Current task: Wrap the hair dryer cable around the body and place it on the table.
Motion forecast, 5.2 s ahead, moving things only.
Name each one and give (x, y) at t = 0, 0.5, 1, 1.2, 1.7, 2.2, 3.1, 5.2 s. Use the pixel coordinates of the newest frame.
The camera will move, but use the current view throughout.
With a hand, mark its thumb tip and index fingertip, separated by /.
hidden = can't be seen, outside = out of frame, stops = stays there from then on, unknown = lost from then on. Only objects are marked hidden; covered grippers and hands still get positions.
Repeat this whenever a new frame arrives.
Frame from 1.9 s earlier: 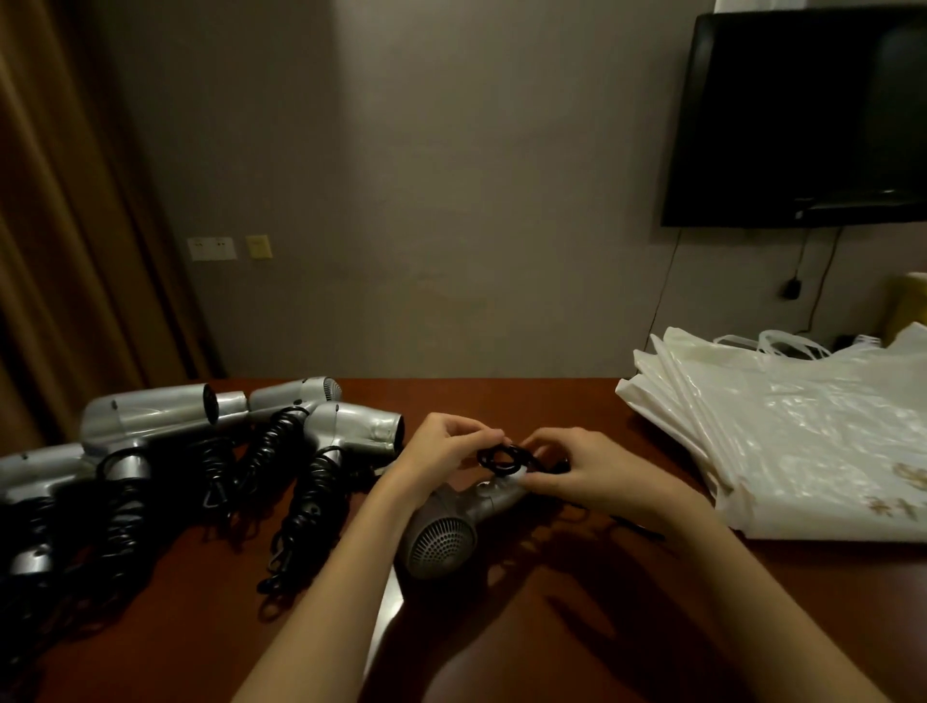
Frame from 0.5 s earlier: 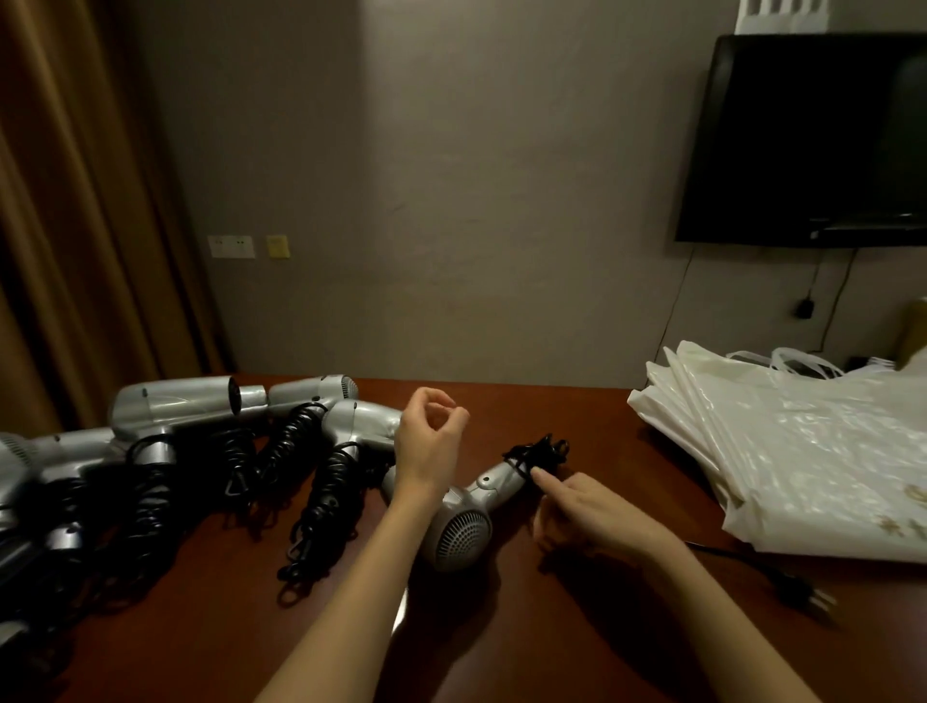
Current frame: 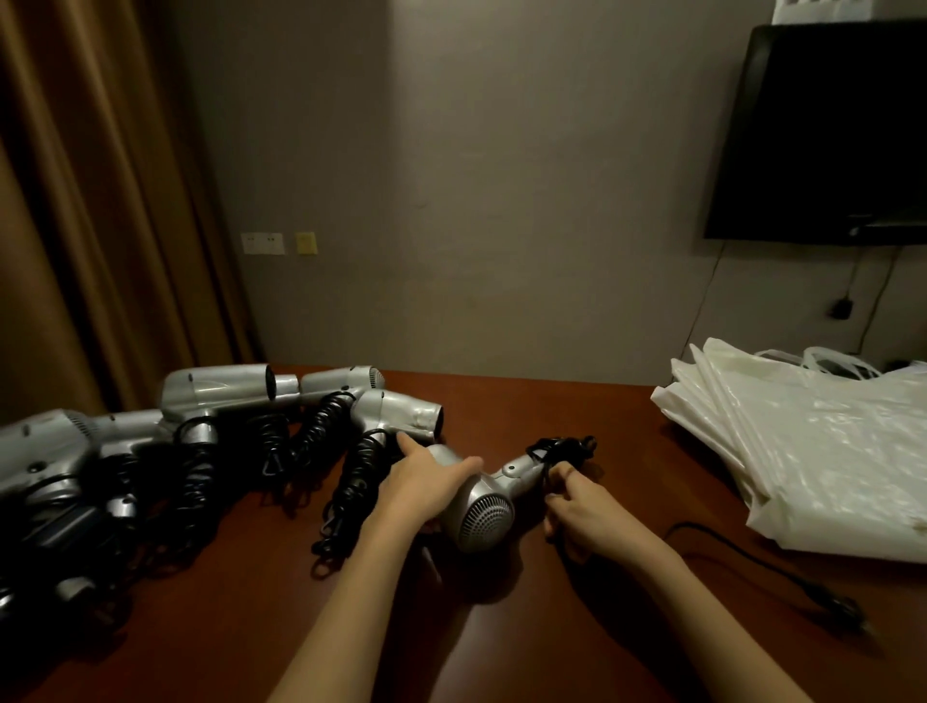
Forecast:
silver hair dryer with black cord: (488, 496) (477, 448) (514, 524) (499, 496) (469, 457) (490, 496) (470, 452) (504, 525)
left hand: (482, 455)/(395, 432) (453, 426)/(461, 445) (502, 486)/(499, 476) (492, 466)/(479, 451) (448, 437)/(447, 438) (470, 466)/(475, 455) (448, 432)/(446, 428) (493, 487)/(490, 497)
right hand: (546, 491)/(536, 482) (544, 493)/(545, 520) (588, 459)/(592, 457) (583, 441)/(581, 434) (563, 515)/(544, 494) (596, 497)/(600, 503) (546, 484)/(533, 521) (558, 513)/(551, 532)

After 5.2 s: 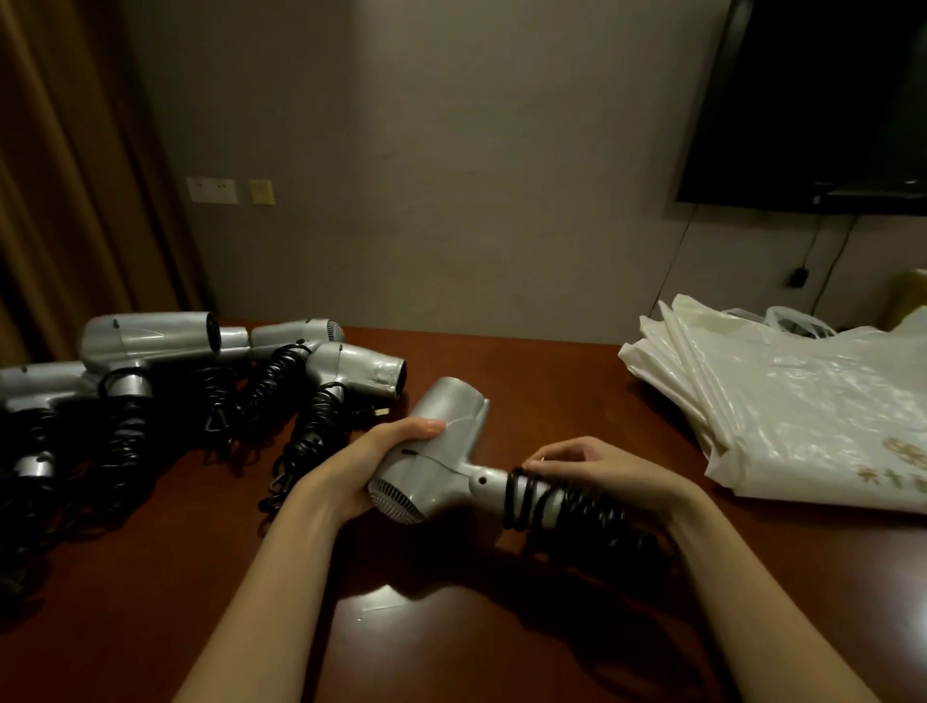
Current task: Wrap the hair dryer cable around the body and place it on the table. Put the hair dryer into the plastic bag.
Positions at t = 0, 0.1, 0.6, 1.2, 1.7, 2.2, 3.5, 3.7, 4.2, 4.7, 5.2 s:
silver hair dryer with black cord: (466, 478) (469, 492) (442, 484) (209, 404) (224, 430) (213, 432) stops
white plastic bag with gold logo: (811, 403) (811, 403) (811, 403) (811, 403) (811, 403) (811, 403) outside outside (737, 419) (538, 462) (573, 478)
left hand: (455, 438)/(452, 449) (464, 449)/(457, 460) (369, 397)/(373, 399) (171, 468)/(166, 425) (179, 501)/(173, 464) (499, 455)/(489, 425) (783, 467)/(731, 452) (773, 426)/(736, 429) (519, 339)/(547, 364) (443, 438)/(451, 443) (465, 487)/(479, 493)
right hand: (522, 464)/(514, 484) (508, 463)/(503, 492) (443, 511)/(458, 490) (149, 437)/(192, 449) (163, 456)/(229, 469) (598, 454)/(602, 470) (921, 458)/outside (844, 510)/(849, 498) (693, 437)/(664, 413) (607, 449)/(621, 424) (637, 443)/(658, 431)

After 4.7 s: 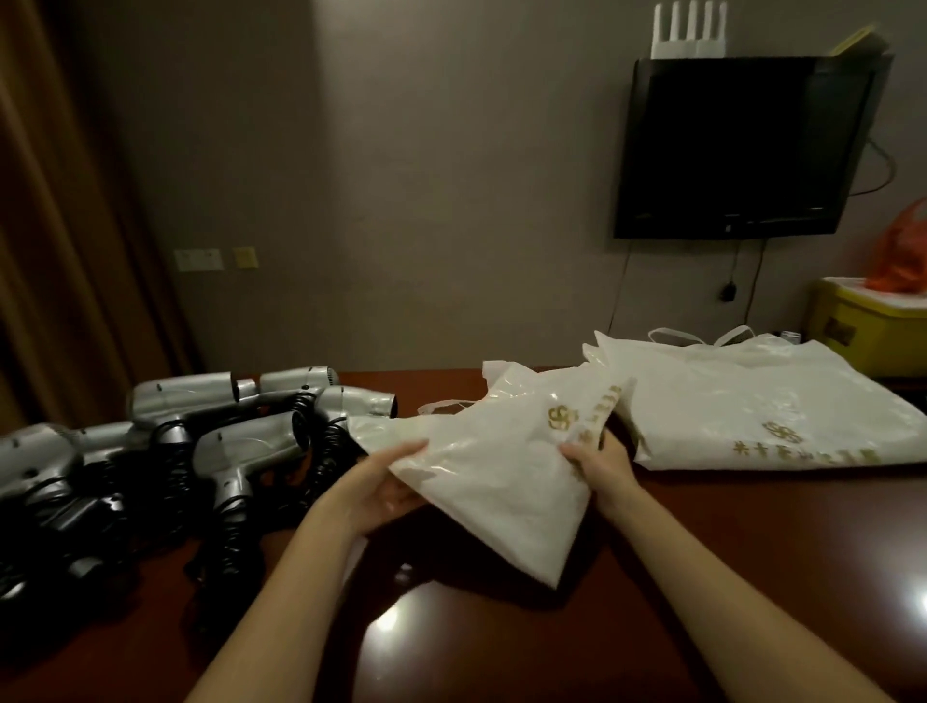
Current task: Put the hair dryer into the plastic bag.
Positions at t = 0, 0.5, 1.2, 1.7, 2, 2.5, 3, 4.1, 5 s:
silver hair dryer with black cord: (236, 471) (236, 471) (236, 471) (245, 472) (244, 471) (277, 437) (377, 415) hidden hidden
white plastic bag with gold logo: (500, 457) (527, 466) (559, 473) (551, 474) (551, 474) (551, 474) (564, 471) (558, 460) (519, 447)
left hand: (429, 447)/(436, 453) (449, 481)/(460, 486) (400, 459)/(396, 481) (229, 497)/(213, 527) (229, 506)/(240, 519) (286, 465)/(304, 472) (398, 440)/(403, 443) (508, 442)/(509, 449) (504, 446)/(486, 412)
right hand: (554, 445)/(564, 426) (579, 440)/(595, 429) (485, 491)/(483, 464) (229, 525)/(250, 528) (221, 525)/(254, 503) (287, 499)/(282, 484) (478, 459)/(496, 484) (523, 425)/(505, 415) (521, 438)/(526, 402)

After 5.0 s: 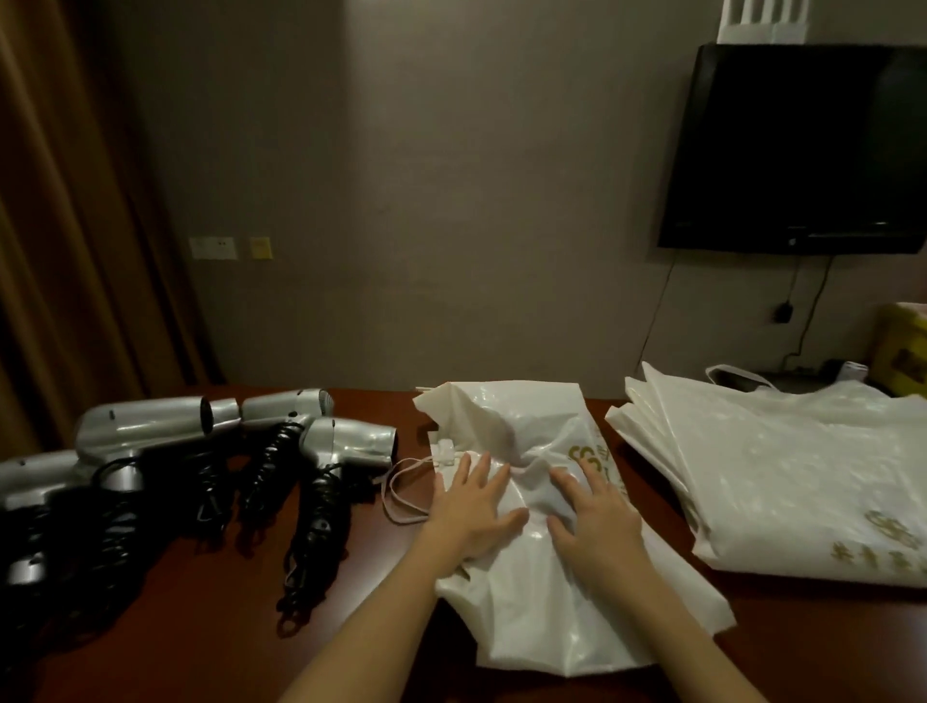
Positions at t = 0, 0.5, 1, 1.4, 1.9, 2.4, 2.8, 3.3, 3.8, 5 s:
white plastic bag with gold logo: (543, 522) (492, 465) (499, 457) stops
white plastic bag with gold logo: (811, 478) (811, 478) (811, 478) (857, 478) (868, 471) (890, 512) (914, 521) (532, 467) (524, 517) (570, 529)
left hand: (524, 509)/(504, 459) (464, 526)/(475, 473) (733, 534)/(711, 540) (758, 527)/(717, 516) (789, 480)/(763, 485) (751, 468)/(738, 465) (599, 422)/(604, 437) (441, 522)/(454, 517) (380, 597)/(412, 556) (317, 474)/(314, 485)
right hand: (545, 505)/(554, 457) (500, 456)/(501, 423) (784, 536)/(762, 580) (812, 544)/(805, 576) (863, 494)/(853, 518) (891, 493)/(800, 532) (726, 449)/(720, 465) (622, 513)/(609, 487) (614, 483)/(616, 462) (309, 501)/(324, 501)

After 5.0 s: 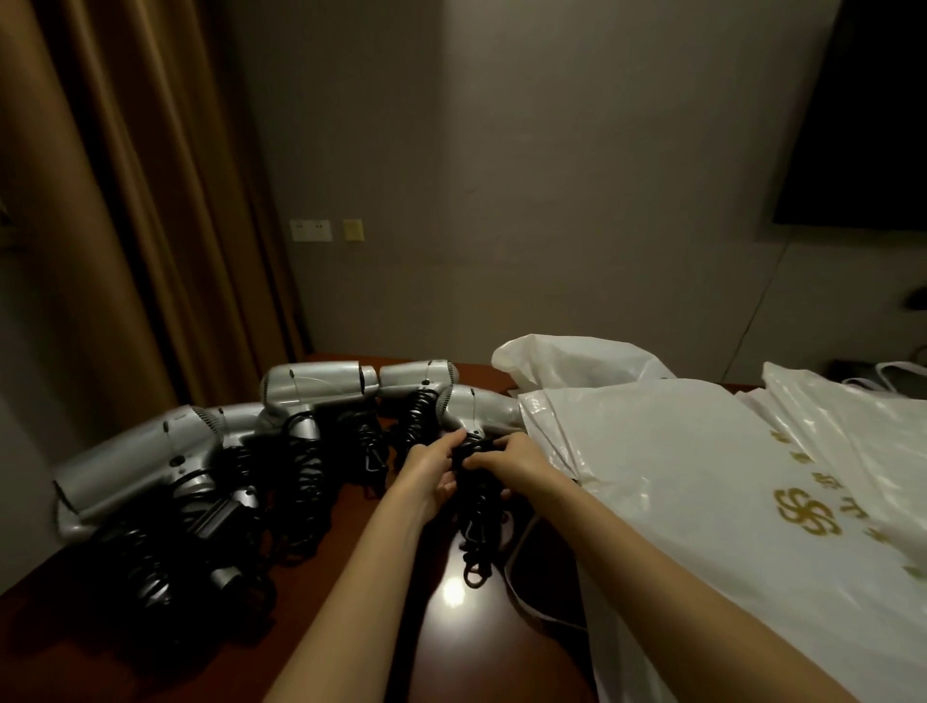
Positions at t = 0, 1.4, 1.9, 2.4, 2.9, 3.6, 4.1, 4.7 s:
silver hair dryer with coiled black cord: (478, 432) (426, 534) (577, 524) hidden hidden hidden hidden hidden
white plastic bag with gold logo: (739, 507) (696, 563) (681, 598) (716, 596) (671, 606) (616, 611) (569, 464) (516, 437)
left hand: (468, 437)/(457, 448) (431, 532)/(459, 543) (600, 522)/(627, 529) (561, 528)/(550, 525) (531, 548)/(491, 542) (573, 537)/(520, 523) (549, 409)/(524, 374) (490, 387)/(471, 373)
right hand: (463, 462)/(472, 463) (663, 501)/(633, 519) (682, 449)/(659, 482) (654, 507)/(609, 505) (579, 602)/(553, 592) (632, 572)/(658, 557) (575, 418)/(623, 386) (540, 404)/(564, 351)

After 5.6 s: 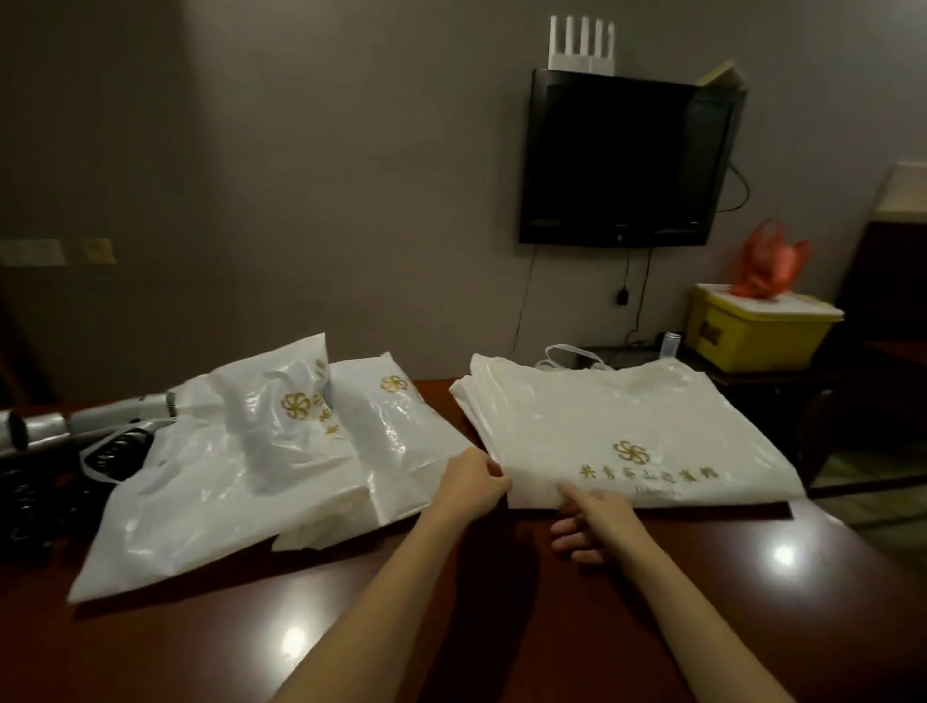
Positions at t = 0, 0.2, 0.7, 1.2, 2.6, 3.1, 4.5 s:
white plastic bag with gold logo: (630, 432) (630, 432) (635, 430) (648, 427) (305, 502) (315, 566) (279, 494)
left hand: (508, 482)/(504, 494) (511, 481)/(505, 479) (528, 476)/(520, 476) (517, 393)/(540, 438) (121, 446)/(183, 446) (156, 494)/(209, 525) outside
right hand: (560, 485)/(559, 515) (563, 478)/(555, 495) (566, 469)/(563, 497) (578, 403)/(576, 426) (394, 461)/(385, 468) (374, 488)/(394, 480) outside

